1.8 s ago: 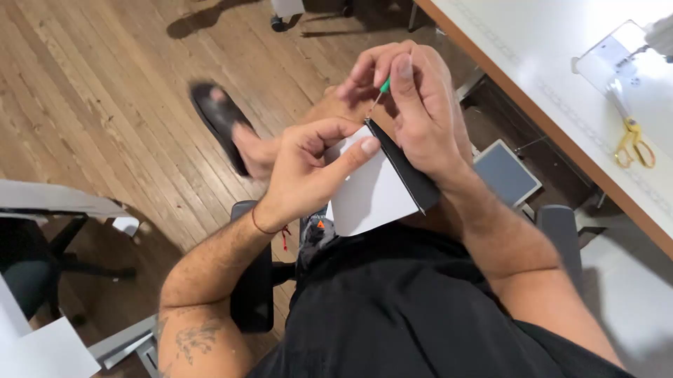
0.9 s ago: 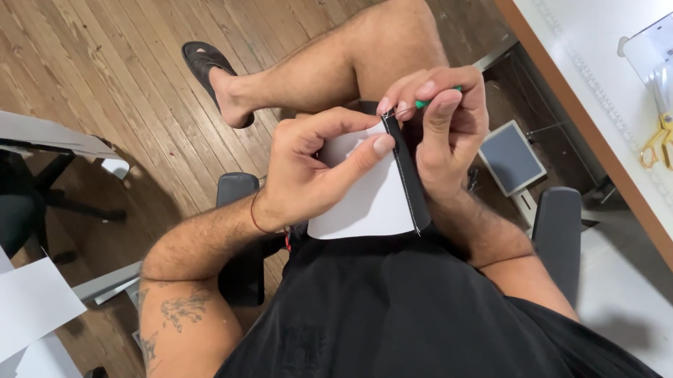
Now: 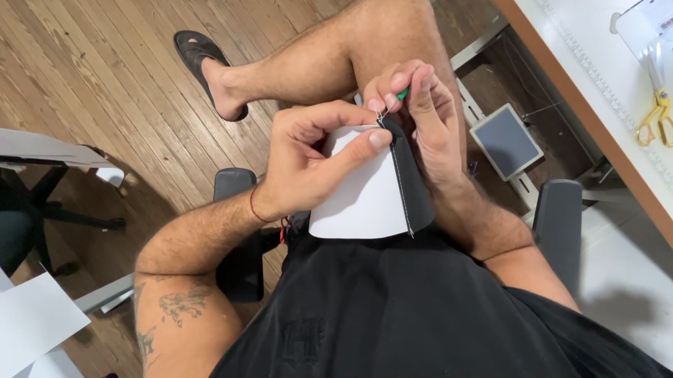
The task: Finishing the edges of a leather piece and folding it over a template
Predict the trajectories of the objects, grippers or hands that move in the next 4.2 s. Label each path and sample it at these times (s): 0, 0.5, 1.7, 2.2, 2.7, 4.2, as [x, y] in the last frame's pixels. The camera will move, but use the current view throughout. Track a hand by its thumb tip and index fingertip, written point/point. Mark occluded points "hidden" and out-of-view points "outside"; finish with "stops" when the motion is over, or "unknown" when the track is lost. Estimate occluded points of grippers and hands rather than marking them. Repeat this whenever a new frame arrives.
black leather piece stitched to white panel: [376, 184] [370, 179] [365, 160] [362, 161] [358, 157] [287, 128]
green-handled seam ripper: [401, 96] [415, 90] [400, 73] [397, 75] [396, 68] [358, 12]
left hand: [382, 137]/[382, 131] [377, 129]/[376, 129] [369, 111]/[370, 106] [366, 116]/[364, 106] [362, 106]/[361, 93] [221, 102]/[229, 97]
right hand: [426, 73]/[396, 95] [443, 73]/[411, 85] [430, 52]/[395, 69] [425, 55]/[397, 70] [427, 47]/[397, 58] [360, 35]/[346, 42]

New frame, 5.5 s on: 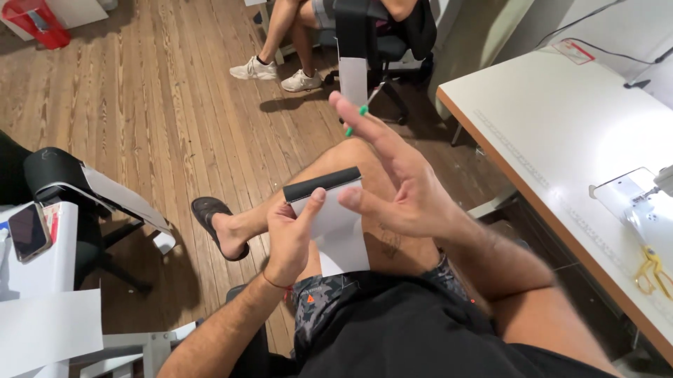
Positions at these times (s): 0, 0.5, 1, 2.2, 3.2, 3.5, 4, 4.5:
black leather piece stitched to white panel: [334, 215] [375, 157] [378, 174] [345, 190] [357, 178] [359, 180] [360, 179] [364, 178]
green-handled seam ripper: [356, 121] [446, 84] [417, 143] [364, 198] [362, 201] [357, 197] [364, 199] [366, 200]
left hand: [324, 188]/[322, 189] [358, 108]/[352, 106] [374, 165]/[358, 155] [326, 203]/[339, 194] [349, 199]/[365, 193] [353, 203]/[371, 204] [354, 195]/[372, 191] [358, 201]/[373, 197]
right hand: [337, 193]/[341, 104] [435, 93]/[460, 78] [413, 147]/[423, 133] [363, 203]/[366, 193] [361, 204]/[363, 199] [358, 199]/[363, 191] [359, 202]/[366, 193] [364, 204]/[369, 197]

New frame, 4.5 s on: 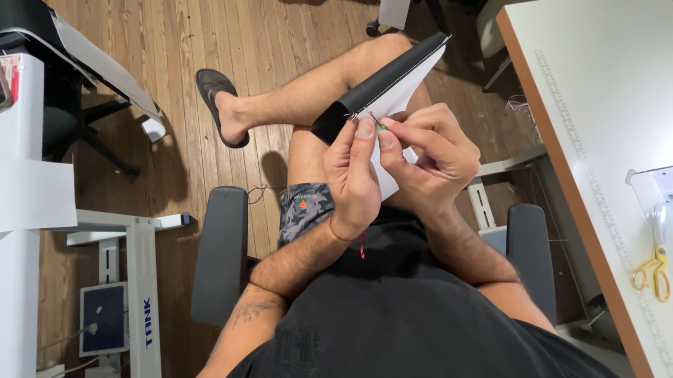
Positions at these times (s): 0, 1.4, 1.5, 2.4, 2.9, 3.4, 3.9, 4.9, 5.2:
green-handled seam ripper: [382, 126] [374, 120] [375, 120] [387, 121] [390, 121] [388, 106] [387, 117] [382, 108] [390, 115]
left hand: [370, 126]/[390, 125] [351, 123]/[365, 107] [353, 122]/[367, 105] [360, 127]/[376, 114] [365, 126]/[382, 117] [368, 118]/[382, 101] [356, 122]/[368, 103] [362, 121]/[375, 104] [355, 122]/[366, 105]
right hand: [377, 130]/[385, 122] [369, 123]/[379, 116] [370, 123]/[378, 116] [384, 124]/[391, 119] [387, 124]/[394, 118] [386, 112]/[395, 103] [383, 119]/[390, 114] [381, 114]/[389, 106] [384, 118]/[391, 112]

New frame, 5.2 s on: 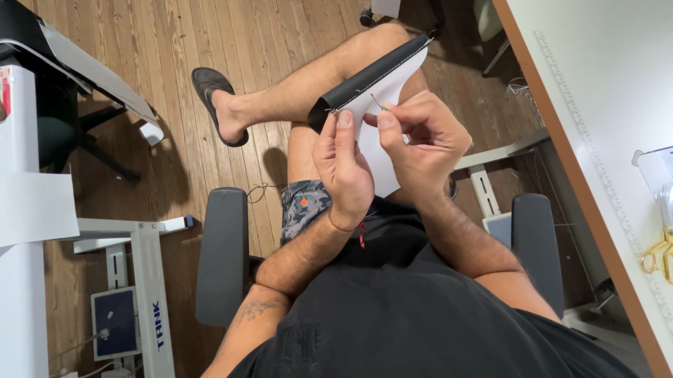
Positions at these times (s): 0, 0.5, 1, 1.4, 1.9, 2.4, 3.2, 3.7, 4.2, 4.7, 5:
black leather piece stitched to white panel: [374, 92] [375, 93] [365, 91] [365, 89] [368, 92] [371, 91] [361, 91] stops
green-handled seam ripper: [383, 108] [382, 109] [371, 97] [363, 99] [373, 104] [377, 104] [366, 92] [366, 101] [363, 96] [371, 100] [373, 101]
left hand: [348, 117]/[358, 98] [348, 119]/[357, 100] [336, 107]/[348, 88] [342, 100]/[352, 92] [344, 102]/[357, 98] [349, 103]/[362, 104] [339, 97]/[354, 95] [336, 104]/[348, 100] [337, 98]/[349, 95] [334, 105]/[347, 103] [336, 108]/[349, 105]
right hand: [377, 112]/[384, 105] [377, 110]/[383, 107] [374, 100]/[377, 92] [362, 105]/[371, 93] [370, 107]/[378, 108] [373, 107]/[381, 112] [368, 98]/[372, 102] [365, 103]/[374, 112] [366, 101]/[370, 108] [368, 103]/[375, 114] [371, 102]/[377, 117]

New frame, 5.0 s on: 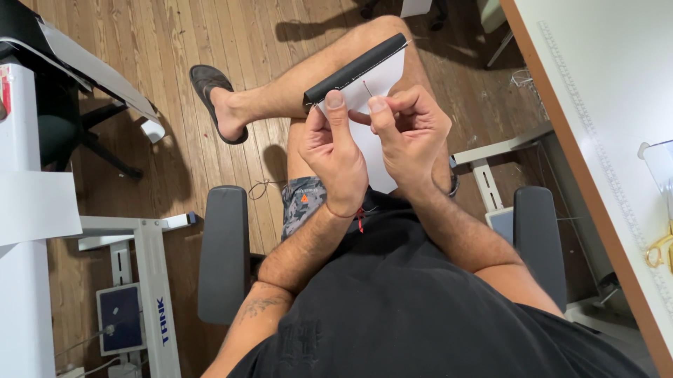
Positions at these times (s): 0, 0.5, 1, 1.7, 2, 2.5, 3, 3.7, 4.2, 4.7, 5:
green-handled seam ripper: [371, 96] [369, 88] [371, 92] [371, 84] [372, 91] [373, 89] [366, 82] [363, 91] stops
left hand: [334, 103]/[347, 101] [336, 94]/[352, 93] [330, 96]/[341, 92] [333, 96]/[346, 91] [332, 96]/[346, 93] [332, 101]/[350, 103] [323, 85]/[341, 84] [341, 83]/[333, 86] [341, 85]/[337, 90] [339, 84]/[332, 86] [337, 85]/[330, 86]
right hand: [369, 97]/[376, 112] [372, 95]/[373, 103] [369, 95]/[376, 106] [371, 90]/[373, 98] [372, 93]/[377, 108] [374, 91]/[376, 108] [372, 83]/[369, 90] [366, 94]/[371, 108] stops

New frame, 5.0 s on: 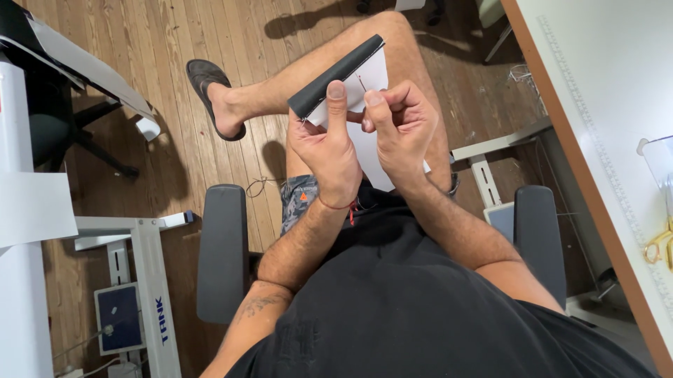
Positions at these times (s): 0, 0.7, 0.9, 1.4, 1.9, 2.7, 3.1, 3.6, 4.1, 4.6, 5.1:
black leather piece stitched to white panel: [350, 87] [351, 88] [348, 91] [350, 92] [351, 93] [350, 100] [354, 99] [350, 100] [350, 101] [352, 102] [372, 117]
green-handled seam ripper: [365, 89] [365, 88] [362, 87] [372, 88] [368, 90] [365, 84] [378, 90] [376, 92] [375, 93] [375, 82] [446, 54]
left hand: [338, 85]/[331, 86] [338, 84]/[332, 86] [332, 82]/[328, 85] [344, 80]/[328, 78] [347, 85]/[331, 82] [342, 88]/[330, 84] [353, 90]/[331, 91] [351, 91]/[329, 93] [350, 92]/[328, 93] [350, 91]/[330, 91] [356, 90]/[339, 84]
right hand: [369, 92]/[372, 109] [369, 90]/[370, 103] [368, 88]/[368, 97] [374, 90]/[379, 101] [365, 92]/[374, 106] [370, 88]/[370, 94] [378, 92]/[391, 111] [378, 95]/[391, 113] [375, 96]/[389, 110] [379, 87]/[382, 96] [455, 55]/[440, 38]

